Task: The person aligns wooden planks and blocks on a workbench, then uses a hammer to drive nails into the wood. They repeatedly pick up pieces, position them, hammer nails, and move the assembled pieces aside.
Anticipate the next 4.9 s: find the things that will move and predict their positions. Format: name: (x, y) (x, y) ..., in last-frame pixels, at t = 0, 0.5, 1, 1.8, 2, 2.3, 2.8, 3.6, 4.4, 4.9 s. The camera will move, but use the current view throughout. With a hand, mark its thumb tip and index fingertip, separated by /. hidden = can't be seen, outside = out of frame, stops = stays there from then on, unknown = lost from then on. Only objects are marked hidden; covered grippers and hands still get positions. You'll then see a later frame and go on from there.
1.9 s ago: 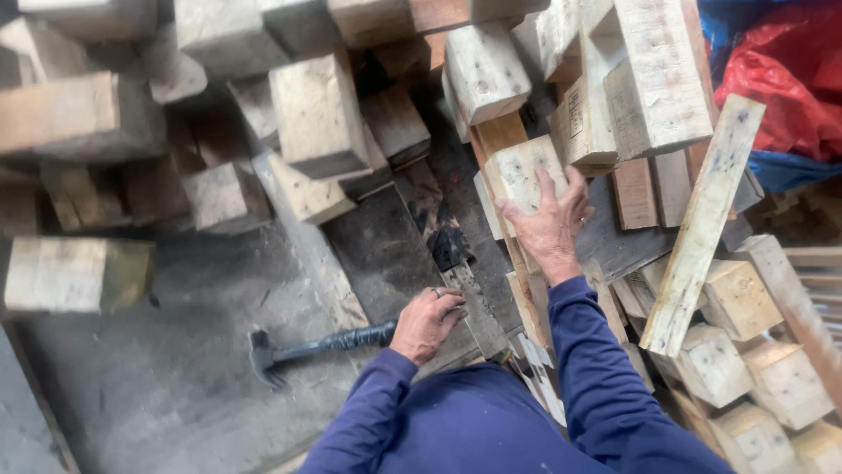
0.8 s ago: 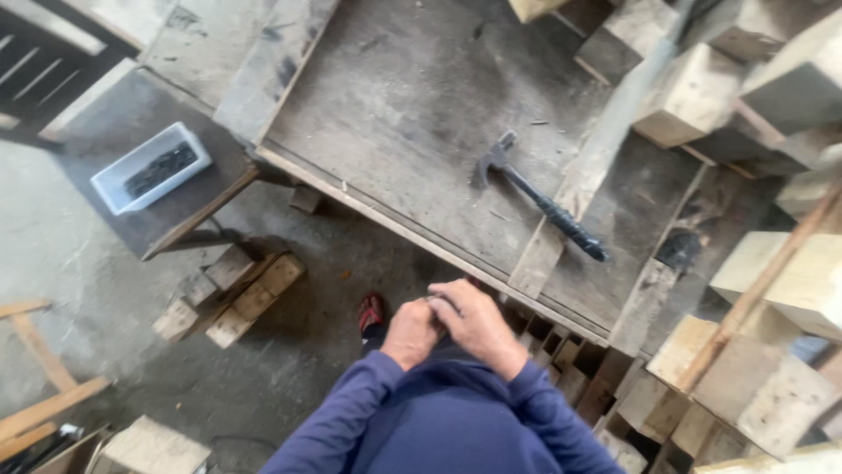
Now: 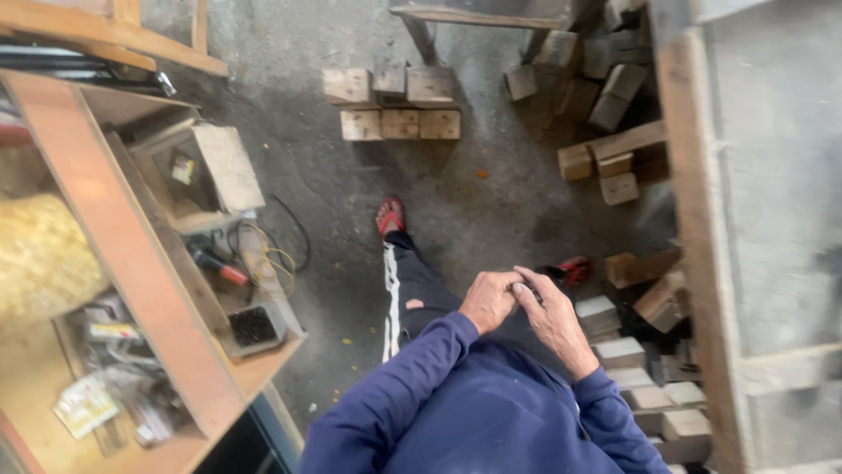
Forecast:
wooden block with bent nail: (360, 125) (360, 125) (357, 140) (384, 173) (413, 157) (540, 167) (784, 173) (793, 177) stops
pale wooden block with nail marks: (400, 124) (400, 124) (400, 124) (442, 186) (480, 202) (581, 266) (792, 279) (754, 277) (730, 348) (741, 353)
pale wooden block: (439, 125) (439, 125) (435, 141) (503, 197) (551, 247) (623, 349) (797, 374) (776, 373) outside outside
left hand: (520, 288)/(524, 281) (386, 178)/(377, 173) (357, 123)/(340, 122) (372, 174)/(364, 163) (394, 160)/(390, 140) (529, 156)/(532, 114) (784, 176)/(771, 126) (709, 290)/(828, 285) (700, 373)/(783, 358) (721, 381)/(788, 360)
right hand: (518, 289)/(518, 270) (414, 170)/(414, 166) (437, 122)/(443, 128) (515, 200)/(522, 195) (561, 263)/(572, 255) (642, 374)/(650, 365) outside/(815, 399) (718, 375)/(834, 373) outside outside

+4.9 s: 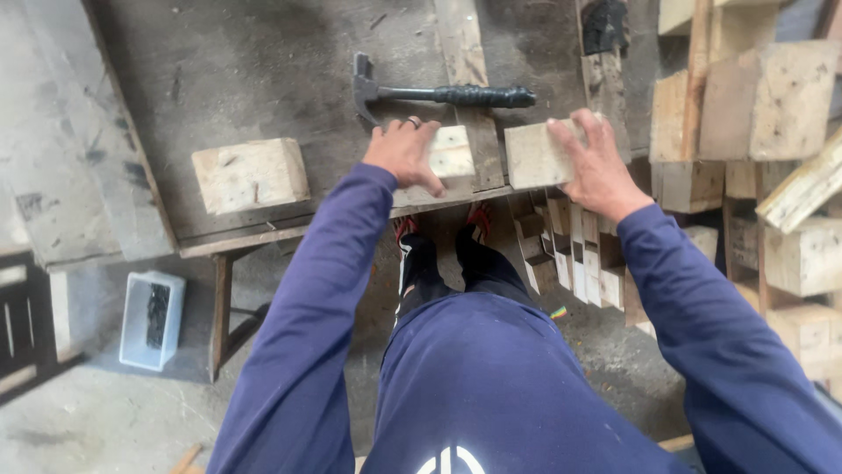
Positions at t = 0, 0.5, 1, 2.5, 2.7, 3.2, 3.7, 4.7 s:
wooden block with bent nail: (250, 176) (250, 176) (250, 176) (299, 199) (300, 204) (282, 203) (260, 204) (260, 204)
pale wooden block with nail marks: (432, 161) (441, 168) (439, 168) (428, 180) (428, 183) (421, 166) (433, 180) (433, 180)
black-handled claw hammer: (437, 95) (437, 95) (437, 95) (437, 95) (437, 95) (437, 95) (444, 102) (491, 26)
long pale wooden plank: (805, 184) (805, 184) (805, 184) (805, 184) (805, 184) (805, 184) (805, 184) outside
left hand: (440, 204)/(435, 123) (447, 207)/(435, 123) (228, 124)/(194, 195) (300, 241)/(301, 164) (293, 244)/(296, 167) (339, 236)/(307, 148) (442, 120)/(442, 97) (611, 197)/(618, 181)
right hand: (572, 178)/(555, 115) (584, 164)/(562, 99) (500, 177)/(518, 106) (412, 209)/(420, 163) (413, 214)/(420, 164) (436, 207)/(406, 160) (438, 210)/(403, 169) (813, 229)/(778, 226)

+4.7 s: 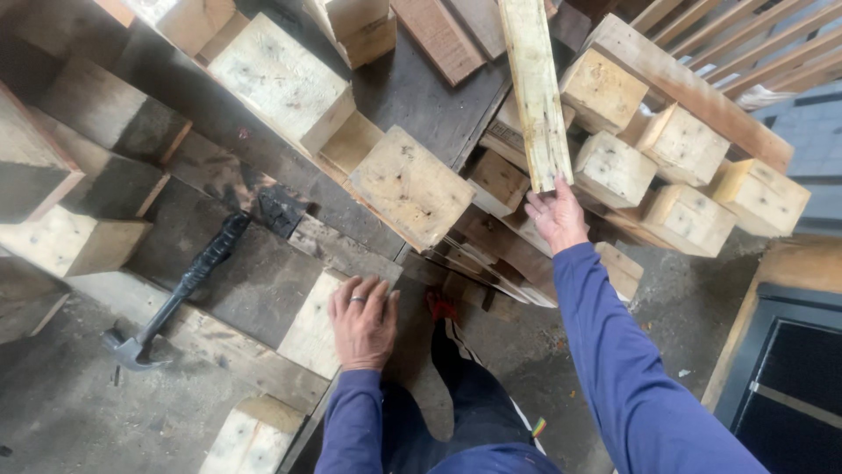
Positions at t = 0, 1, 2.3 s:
long pale wooden plank: (530, 72) outside (235, 435)
left hand: (393, 292)/(382, 279) outside outside
right hand: (558, 155)/(546, 161) (460, 365)/(452, 364) (334, 268)/(325, 249)

